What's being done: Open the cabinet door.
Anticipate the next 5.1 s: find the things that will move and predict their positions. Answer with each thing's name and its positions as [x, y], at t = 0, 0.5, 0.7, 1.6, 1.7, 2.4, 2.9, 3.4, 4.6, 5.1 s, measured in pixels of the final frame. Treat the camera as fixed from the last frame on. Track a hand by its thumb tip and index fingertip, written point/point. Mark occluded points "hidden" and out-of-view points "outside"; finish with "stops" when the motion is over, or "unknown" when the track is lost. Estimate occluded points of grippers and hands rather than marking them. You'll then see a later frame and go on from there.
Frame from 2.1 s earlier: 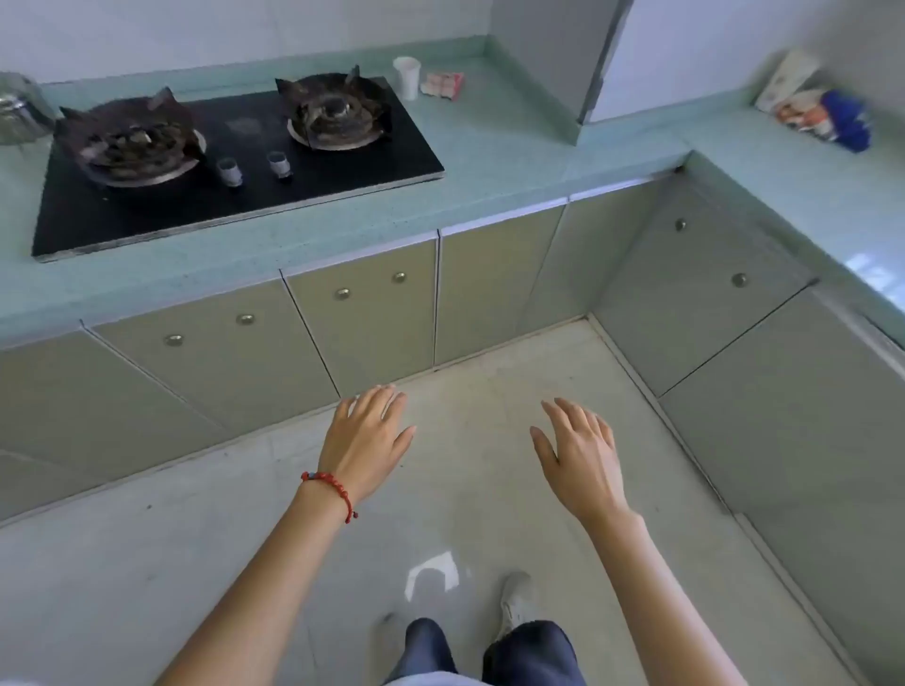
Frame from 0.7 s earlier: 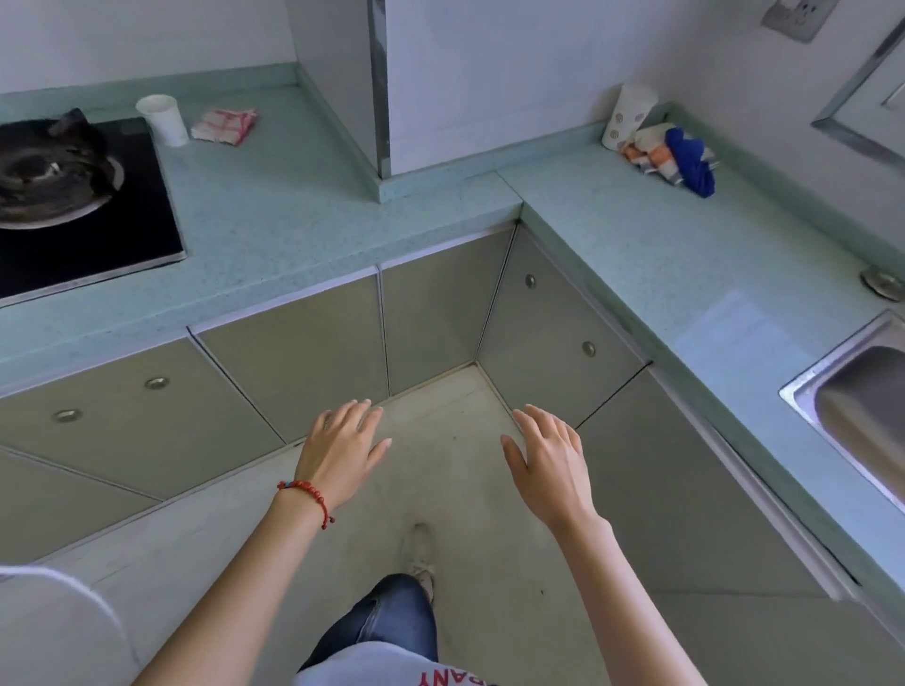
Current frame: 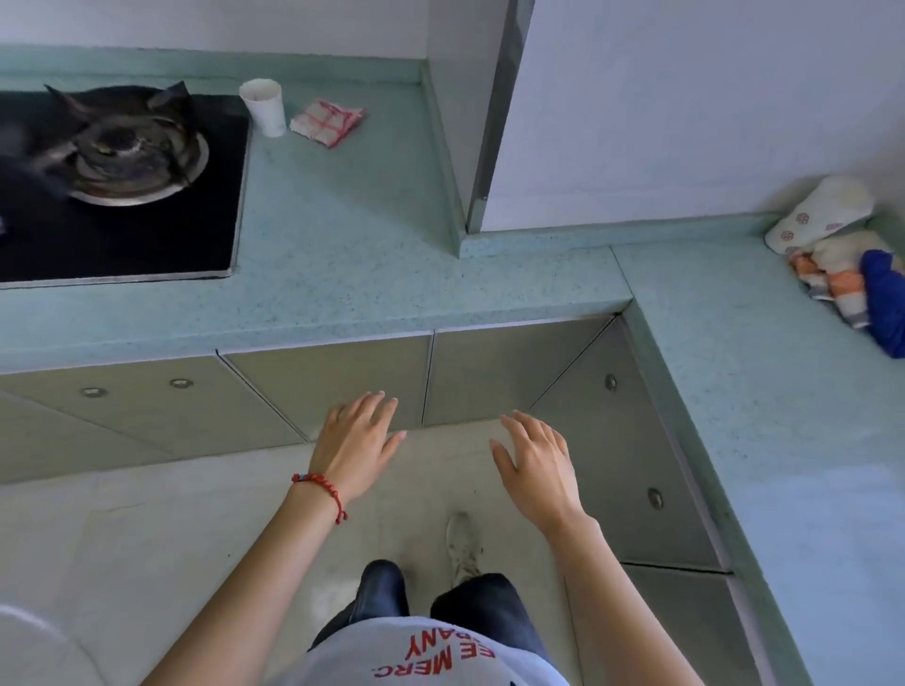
olive-green cabinet door: [346, 382] [346, 382] [346, 382] [340, 384] [339, 386] [328, 400] [311, 414] [304, 425] [278, 458] [275, 459]
gray-green cabinet door: [502, 371] [502, 371] [502, 371] [526, 366] [525, 367] [533, 372] [543, 379] [558, 393] [579, 419] [582, 421]
left hand: [398, 434]/[386, 405] [439, 377]/[419, 361] [424, 357]/[412, 351] [409, 332]/[406, 323] [409, 335]/[407, 323] [406, 373]/[408, 373] [396, 415]/[394, 417] [375, 455]/[364, 464] [282, 535]/[266, 535] [262, 548]/[245, 574]
right hand: [496, 442]/[505, 423] [494, 374]/[489, 362] [481, 355]/[475, 352] [463, 325]/[455, 316] [463, 327]/[456, 319] [476, 375]/[477, 368] [499, 403]/[509, 404] [526, 435]/[539, 436] [612, 480]/[619, 475] [650, 499]/[653, 486]

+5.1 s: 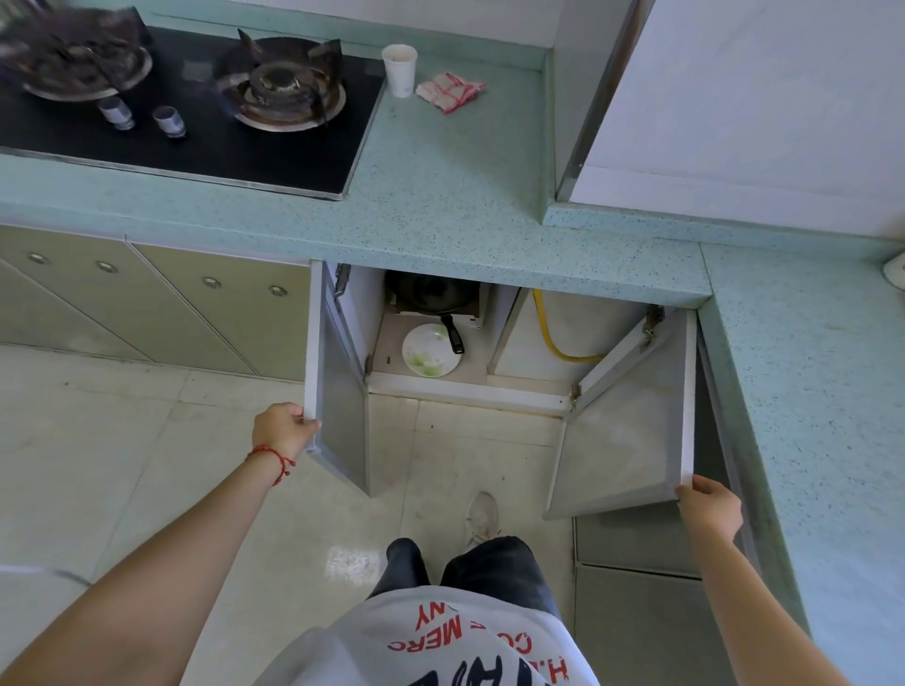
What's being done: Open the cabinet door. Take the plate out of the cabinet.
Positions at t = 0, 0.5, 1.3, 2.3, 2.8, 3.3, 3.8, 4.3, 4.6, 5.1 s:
olive-green cabinet door: [335, 379] [294, 381] stops
gray-green cabinet door: [629, 424] [591, 431] stops
left hand: [315, 424]/[299, 433] [352, 453]/[344, 423] [408, 463]/[396, 428] [414, 371]/[404, 360] [417, 380]/[407, 367] [415, 381]/[406, 366] [411, 366]/[400, 357] [410, 361]/[408, 353] [410, 364]/[407, 355] [410, 369]/[403, 360]
right hand: [683, 487]/[690, 480] [582, 497]/[598, 476] [476, 472]/[488, 442] [470, 375]/[478, 364] [461, 384]/[467, 372] [455, 380]/[460, 369] [453, 364]/[459, 354] [451, 359]/[458, 350] [451, 362]/[456, 354] [453, 368]/[456, 361]

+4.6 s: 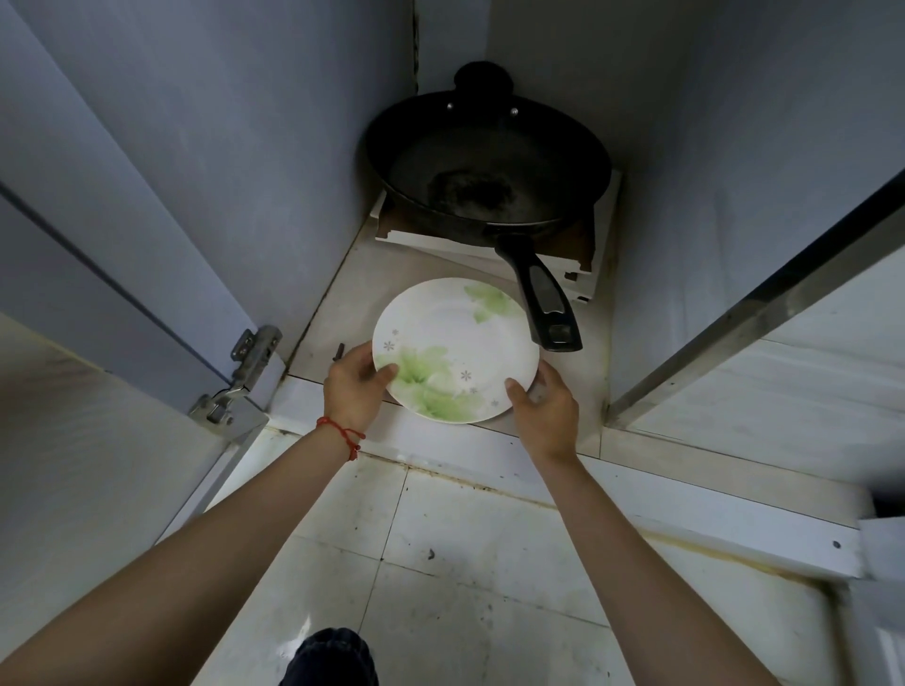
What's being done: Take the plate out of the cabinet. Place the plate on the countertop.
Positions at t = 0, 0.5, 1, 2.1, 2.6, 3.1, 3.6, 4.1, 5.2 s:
white plate with green flowers: [455, 349] [452, 363] [434, 385] [368, 578] hidden hidden hidden hidden hidden
left hand: [392, 371]/[390, 346] [387, 385]/[375, 356] [360, 411]/[350, 375] outside/[166, 577] unknown
right hand: [511, 380]/[526, 358] [516, 398]/[526, 379] [502, 417]/[514, 406] [551, 665]/[562, 613] unknown

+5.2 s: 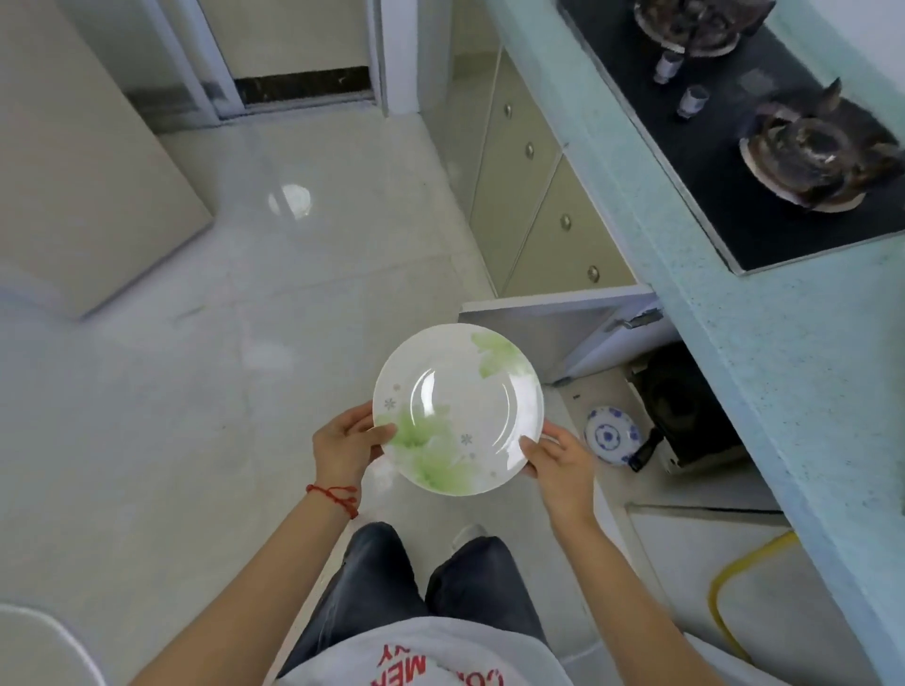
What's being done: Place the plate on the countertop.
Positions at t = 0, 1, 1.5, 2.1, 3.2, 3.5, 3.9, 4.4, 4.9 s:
white plate with green flowers: [458, 409] [243, 288] [241, 160] [229, 38] outside outside outside outside outside
left hand: [396, 431]/[385, 404] [189, 322]/[177, 308] [194, 186]/[184, 178] [187, 59]/[183, 51] outside outside outside outside outside
right hand: [522, 440]/[527, 423] [311, 297]/[317, 286] [302, 173]/[307, 167] [279, 60]/[281, 50] outside outside outside outside outside

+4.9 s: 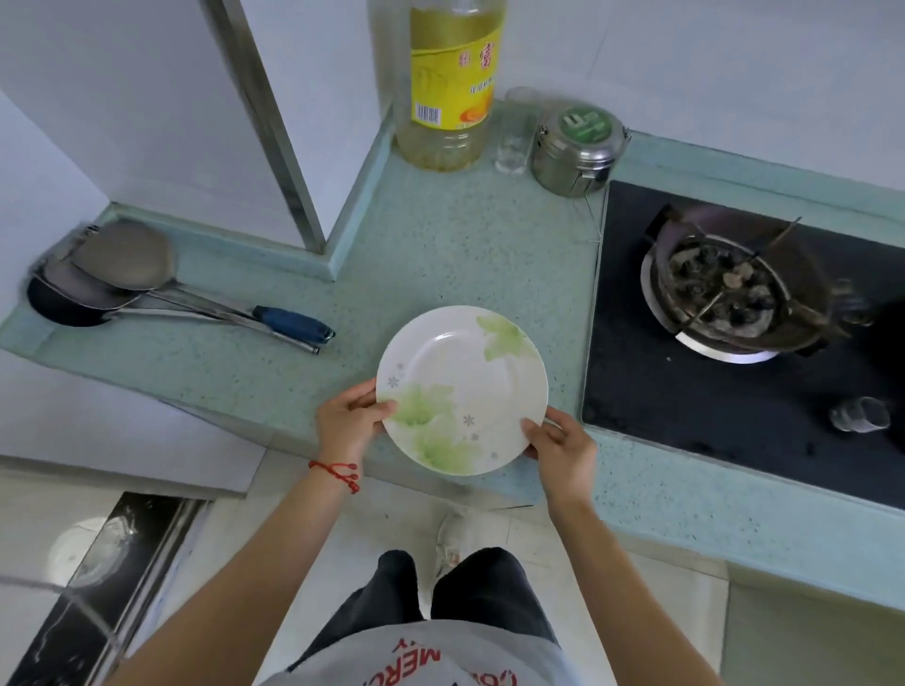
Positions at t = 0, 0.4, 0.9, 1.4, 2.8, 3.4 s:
white plate with green flowers: [462, 390] [479, 341] [474, 298] [474, 294] [477, 281] [475, 282]
left hand: [394, 410]/[384, 380] [419, 357]/[408, 334] [417, 311]/[408, 290] [419, 306]/[410, 286] [412, 291]/[408, 281] [406, 292]/[406, 289]
right hand: [525, 423]/[531, 405] [536, 369]/[542, 355] [526, 327]/[535, 318] [526, 320]/[534, 312] [530, 311]/[532, 306] [532, 323]/[538, 319]

